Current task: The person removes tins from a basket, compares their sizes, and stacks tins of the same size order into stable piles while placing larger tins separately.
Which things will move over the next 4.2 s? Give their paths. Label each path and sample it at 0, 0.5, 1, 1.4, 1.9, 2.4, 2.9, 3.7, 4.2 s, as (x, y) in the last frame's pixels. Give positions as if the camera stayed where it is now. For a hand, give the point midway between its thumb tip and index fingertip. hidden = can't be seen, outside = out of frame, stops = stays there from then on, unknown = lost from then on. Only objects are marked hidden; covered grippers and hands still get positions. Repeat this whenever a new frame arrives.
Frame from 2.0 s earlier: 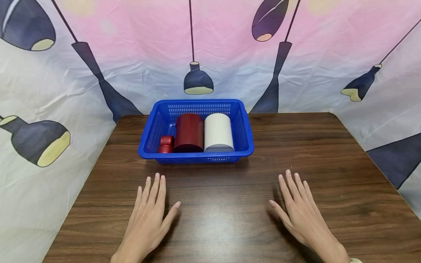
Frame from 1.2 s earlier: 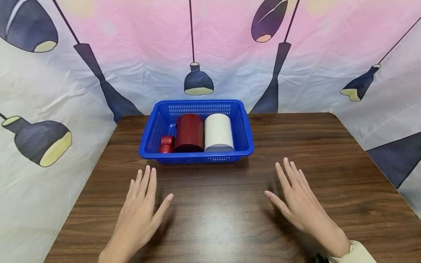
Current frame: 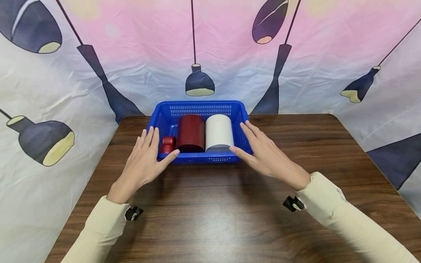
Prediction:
right hand: (231, 136) (215, 126) (212, 125) (210, 128) (208, 127) (209, 127) (210, 127) (211, 128) (212, 124)

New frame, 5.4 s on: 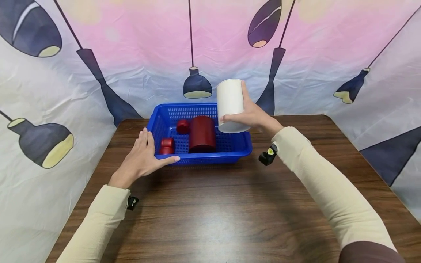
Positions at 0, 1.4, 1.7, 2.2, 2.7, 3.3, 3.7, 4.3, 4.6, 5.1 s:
large white tin: (232, 106) (276, 110) (275, 117) (273, 122) (273, 125) (272, 126) stops
right hand: (227, 96) (269, 109) (268, 117) (266, 123) (266, 127) (267, 130) stops

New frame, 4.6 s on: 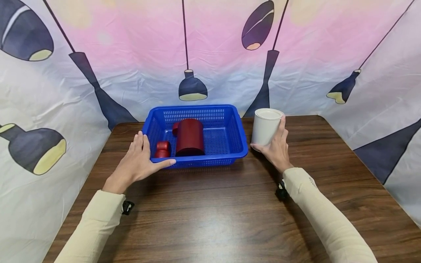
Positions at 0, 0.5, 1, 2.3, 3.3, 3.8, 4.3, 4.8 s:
large dark red tin: (190, 137) (190, 137) (190, 137) (190, 137) (190, 137) (182, 139) stops
right hand: (263, 131) (264, 131) (265, 131) (225, 116) (185, 129) (180, 133) stops

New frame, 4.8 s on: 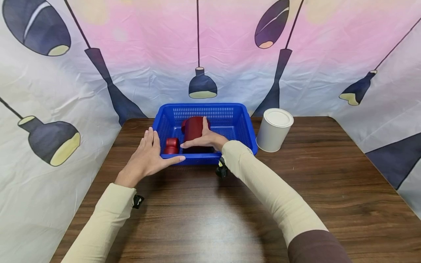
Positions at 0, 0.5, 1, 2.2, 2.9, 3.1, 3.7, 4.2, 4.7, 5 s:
large dark red tin: (196, 134) (196, 134) (198, 134) (216, 106) (249, 86) (259, 86) (291, 86) (314, 93) (325, 101) (322, 111)
right hand: (189, 130) (189, 130) (190, 129) (209, 96) (243, 75) (254, 73) (289, 72) (315, 79) (328, 91) (325, 102)

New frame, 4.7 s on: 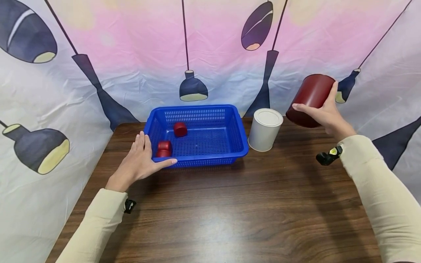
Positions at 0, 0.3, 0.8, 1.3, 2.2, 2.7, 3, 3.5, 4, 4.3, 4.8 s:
large dark red tin: (311, 100) (309, 110) (303, 119) (299, 123) (299, 127) (300, 128) (299, 128) (298, 130) (297, 131) stops
right hand: (313, 90) (312, 101) (301, 117) (296, 123) (296, 128) (297, 129) (296, 131) (296, 133) (297, 134) (298, 132) (303, 122)

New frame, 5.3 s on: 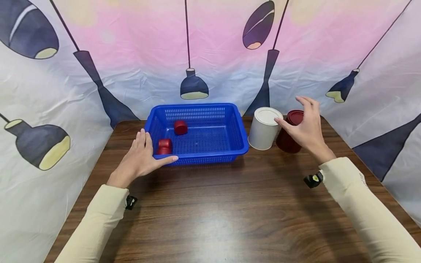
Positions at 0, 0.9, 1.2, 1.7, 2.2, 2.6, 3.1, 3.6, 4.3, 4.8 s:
small red tin: (180, 127) (180, 127) (180, 127) (180, 127) (180, 127) (180, 127) (179, 128) (181, 131) (184, 134) (191, 136)
right hand: (282, 108) (207, 108) (194, 113) (183, 120) (181, 126) (179, 130) (175, 131) (175, 132) (177, 137) (184, 139)

